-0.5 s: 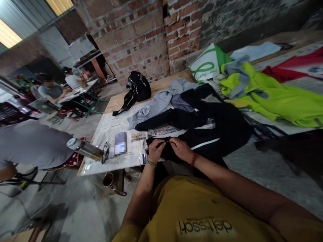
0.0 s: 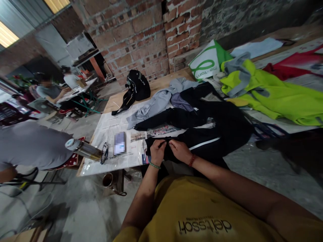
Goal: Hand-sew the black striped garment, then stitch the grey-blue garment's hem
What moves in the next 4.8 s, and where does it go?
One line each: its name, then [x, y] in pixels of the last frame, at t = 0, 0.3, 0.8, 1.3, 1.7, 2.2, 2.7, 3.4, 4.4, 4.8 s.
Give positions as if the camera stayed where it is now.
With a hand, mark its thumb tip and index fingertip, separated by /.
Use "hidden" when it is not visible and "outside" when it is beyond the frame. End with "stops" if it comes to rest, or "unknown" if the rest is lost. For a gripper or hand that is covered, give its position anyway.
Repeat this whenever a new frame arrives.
black garment with white stripe: [212, 130] [212, 130] [211, 130] [211, 130] [211, 130] [212, 130] [212, 130] [211, 131] [204, 131] [205, 131]
sewing needle with thread: [168, 141] [169, 142] [169, 142] [169, 143] [168, 144] [169, 144] [169, 144] [170, 140] [164, 139] [167, 135]
right hand: [170, 144]/[168, 147] [171, 145]/[169, 147] [171, 145]/[168, 145] [172, 148]/[169, 144] [168, 148]/[170, 148] [170, 146]/[170, 150] [171, 145]/[172, 149] [172, 144]/[169, 141] [164, 139]/[164, 140] [165, 133]/[168, 134]

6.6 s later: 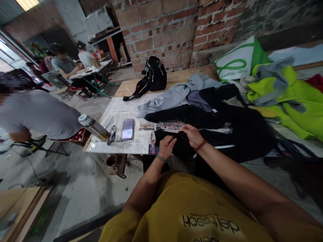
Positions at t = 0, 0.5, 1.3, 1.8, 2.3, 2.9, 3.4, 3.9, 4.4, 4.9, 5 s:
black garment with white stripe: [226, 135] [224, 134] [220, 139] [227, 134] stops
sewing needle with thread: [180, 130] [186, 122] [201, 104] [177, 132] [179, 134] stops
right hand: [179, 127]/[182, 129] [186, 119]/[189, 121] [203, 104]/[202, 103] [181, 133]/[175, 136] [182, 137]/[176, 140] [181, 136]/[174, 138] [178, 136]/[176, 130] [180, 131]/[179, 131] [179, 134]/[180, 138] stops

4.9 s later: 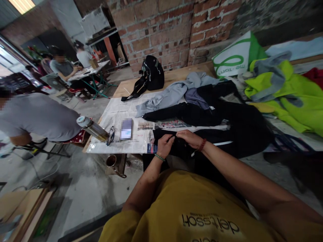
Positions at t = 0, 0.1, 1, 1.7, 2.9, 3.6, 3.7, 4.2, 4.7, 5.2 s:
black garment with white stripe: [222, 132] [222, 132] [222, 132] [223, 133] [223, 132] [230, 127] [230, 129] [222, 133] stops
sewing needle with thread: [176, 134] [175, 134] [179, 138] [172, 135] [183, 115] [200, 103] [196, 107] [172, 140] [174, 139] [176, 140]
left hand: [174, 137]/[175, 138] [172, 136]/[174, 137] [171, 136]/[171, 141] [170, 136]/[171, 140] [172, 137]/[169, 143] [170, 136]/[168, 136] [169, 136]/[168, 136] [169, 137]/[167, 136] [171, 139]/[170, 138] [175, 142]/[174, 142]
right hand: [175, 136]/[178, 140] [175, 135]/[177, 138] [184, 140]/[184, 137] [174, 136]/[172, 136] [185, 112]/[186, 114] [203, 101]/[202, 103] [197, 107]/[196, 108] [175, 142]/[173, 143] [175, 141]/[174, 144] [177, 141]/[179, 145]

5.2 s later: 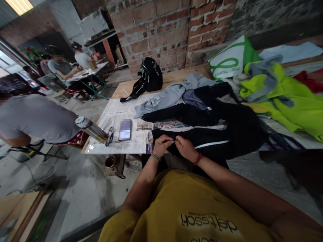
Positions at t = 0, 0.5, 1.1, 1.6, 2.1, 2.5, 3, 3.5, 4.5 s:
left hand: [173, 141]/[173, 141] [169, 138]/[168, 137] [170, 139]/[170, 138] [170, 139]/[170, 138] [169, 137]/[168, 136] [170, 138]/[169, 136] [171, 138]/[170, 137] [172, 140]/[172, 138] [172, 139]/[172, 138]
right hand: [176, 141]/[177, 144] [181, 136]/[181, 136] [179, 138]/[178, 141] [190, 136]/[189, 137] [172, 145]/[171, 129] [171, 143]/[172, 136] [172, 143]/[174, 137] [174, 140]/[176, 138] [175, 133]/[176, 134]

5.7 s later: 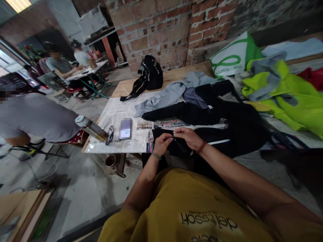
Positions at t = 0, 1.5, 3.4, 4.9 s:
black garment with white stripe: [221, 132] [228, 132] [216, 132] [221, 129]
sewing needle with thread: [173, 134] [196, 119] hidden [228, 126]
left hand: [173, 138]/[172, 138] [173, 140]/[175, 136] [189, 138]/[190, 136] [188, 138]/[190, 136]
right hand: [174, 135]/[175, 133] [195, 118]/[196, 120] unknown

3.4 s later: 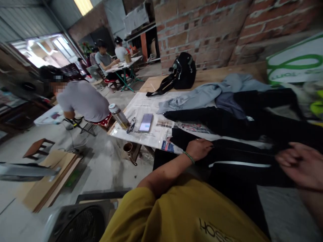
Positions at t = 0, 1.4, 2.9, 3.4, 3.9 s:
black garment with white stripe: [250, 149] [260, 147] [259, 148] [282, 152] [257, 132]
left hand: [211, 147]/[213, 145] [211, 146]/[213, 145] [202, 135]/[203, 134] [194, 146]/[195, 133] [196, 135]/[194, 136]

